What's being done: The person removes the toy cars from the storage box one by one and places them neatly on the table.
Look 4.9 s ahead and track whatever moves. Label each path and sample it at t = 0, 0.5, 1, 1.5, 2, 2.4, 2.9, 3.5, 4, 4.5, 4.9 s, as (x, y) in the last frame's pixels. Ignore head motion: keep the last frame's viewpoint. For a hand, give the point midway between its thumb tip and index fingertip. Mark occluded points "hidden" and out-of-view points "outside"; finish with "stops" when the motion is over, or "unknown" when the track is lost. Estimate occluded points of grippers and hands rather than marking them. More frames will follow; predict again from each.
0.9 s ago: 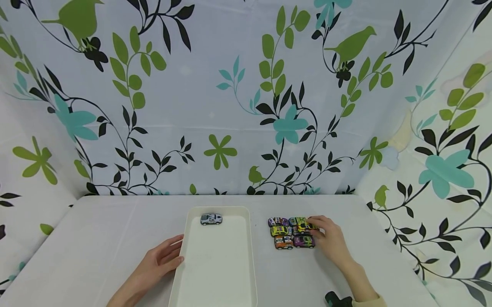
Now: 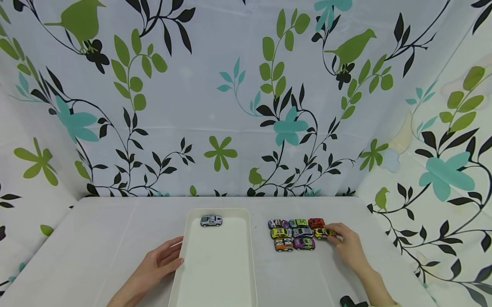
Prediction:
silver-blue toy car: (211, 221) (211, 221) (211, 221) (211, 221) (211, 221) (211, 221) (211, 222) (214, 224) (217, 229) (227, 228) (239, 230)
right hand: (322, 231) (321, 232) (319, 232) (297, 225) (250, 220) (224, 216) (210, 219) (212, 223) (215, 229) (225, 227) (237, 228)

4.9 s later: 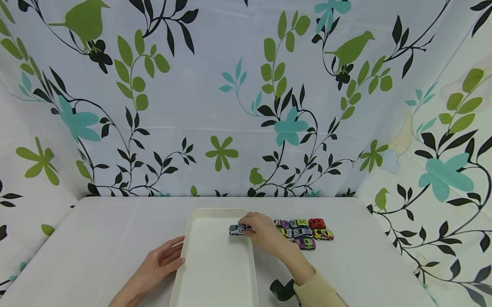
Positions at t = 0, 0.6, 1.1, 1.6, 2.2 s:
silver-blue toy car: (240, 229) (256, 233) (291, 233) (318, 238) (326, 245)
right hand: (237, 228) (255, 232) (290, 232) (317, 236) (324, 242)

